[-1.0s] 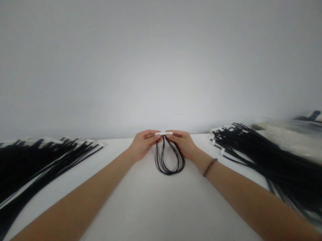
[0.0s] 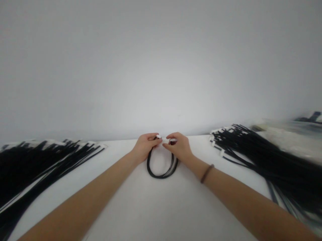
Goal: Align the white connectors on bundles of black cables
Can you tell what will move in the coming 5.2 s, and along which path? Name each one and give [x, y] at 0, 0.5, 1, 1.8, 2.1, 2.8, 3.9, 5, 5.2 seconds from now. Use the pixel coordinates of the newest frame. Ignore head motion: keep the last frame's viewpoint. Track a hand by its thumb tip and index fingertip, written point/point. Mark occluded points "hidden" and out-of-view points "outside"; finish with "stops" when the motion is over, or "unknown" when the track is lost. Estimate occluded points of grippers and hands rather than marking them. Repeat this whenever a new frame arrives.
black cable bundle with white connectors: [162, 176] [164, 178] [167, 189] [165, 163] [163, 165] stops
left hand: [163, 140]/[161, 135] [164, 139]/[160, 133] [162, 139]/[157, 138] [155, 132]/[154, 133] [155, 131]/[159, 134] [158, 134]/[160, 132] stops
right hand: [166, 144]/[167, 139] [167, 148]/[174, 138] [187, 167]/[191, 167] [162, 137]/[160, 134] [163, 134]/[161, 135] [165, 133]/[163, 132] stops

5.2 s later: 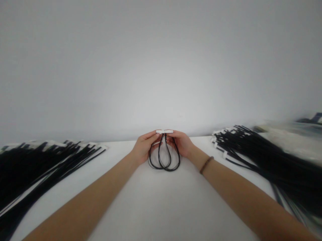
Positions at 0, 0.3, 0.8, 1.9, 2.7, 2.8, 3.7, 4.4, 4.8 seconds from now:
black cable bundle with white connectors: [165, 168] [165, 169] [166, 169] [167, 173] stops

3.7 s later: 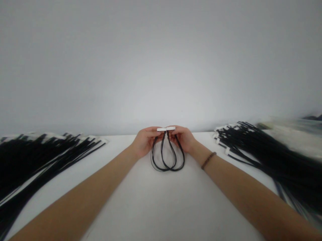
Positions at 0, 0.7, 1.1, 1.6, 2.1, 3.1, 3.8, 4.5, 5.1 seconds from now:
black cable bundle with white connectors: [169, 169] [170, 169] [169, 169] [170, 171] [172, 176] [174, 182] [170, 184] [173, 192] [173, 188]
left hand: [163, 134]/[165, 129] [162, 133]/[164, 129] [162, 133]/[165, 130] [153, 124]/[154, 130] [160, 132]/[164, 134] [163, 131]/[167, 132] [163, 132]/[166, 132] [164, 135]/[167, 134] [163, 133]/[164, 134]
right hand: [173, 134]/[168, 129] [173, 135]/[168, 129] [173, 135]/[168, 129] [170, 129]/[167, 125] [168, 131]/[167, 129] [172, 128]/[169, 125] [171, 129]/[170, 126] [171, 132]/[170, 129] [170, 131]/[169, 128]

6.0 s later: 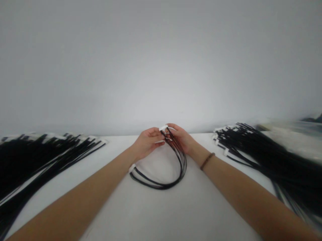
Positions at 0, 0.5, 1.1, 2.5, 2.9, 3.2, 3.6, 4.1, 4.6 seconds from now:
black cable bundle with white connectors: [175, 183] [175, 183] [170, 189] [170, 192] [171, 196] [171, 199] [171, 199] [168, 199] [153, 169]
left hand: [164, 137]/[163, 133] [165, 136]/[164, 136] [163, 136]/[161, 138] [161, 130]/[165, 132] [164, 134]/[164, 135] [166, 135]/[163, 138] [166, 135]/[164, 138] [165, 135]/[168, 136] [146, 113]/[148, 110]
right hand: [168, 131]/[167, 127] [167, 136]/[166, 131] [165, 142]/[164, 140] [160, 144]/[164, 150] [159, 145]/[166, 139] [161, 146]/[162, 139] [161, 145]/[162, 139] [161, 143]/[164, 138] [148, 160]/[147, 147]

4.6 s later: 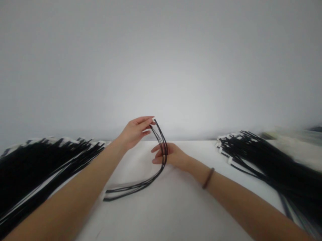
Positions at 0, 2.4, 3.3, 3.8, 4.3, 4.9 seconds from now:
black cable bundle with white connectors: [157, 175] [126, 184] hidden hidden hidden hidden
black cable bundle with white connectors: hidden hidden hidden hidden [286, 192] outside
left hand: [153, 121]/[154, 118] [125, 126]/[124, 127] unknown
right hand: [154, 165]/[153, 153] [133, 239]/[136, 193] [164, 181]/[164, 180] [252, 156]/[250, 153] [269, 179]/[262, 178] outside/[321, 92]

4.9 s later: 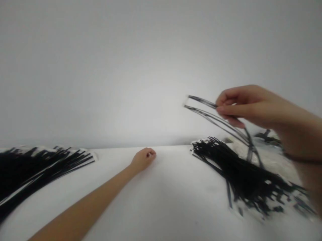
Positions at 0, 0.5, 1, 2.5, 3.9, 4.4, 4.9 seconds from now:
black cable bundle with white connectors: [234, 129] [156, 176] [156, 172] [148, 168] stops
left hand: [155, 155]/[156, 156] [132, 135]/[138, 144] [135, 140]/[139, 144] [150, 142]/[149, 140] stops
right hand: [217, 112]/[218, 117] [131, 151]/[131, 151] [191, 189]/[191, 178] [153, 139]/[152, 139] stops

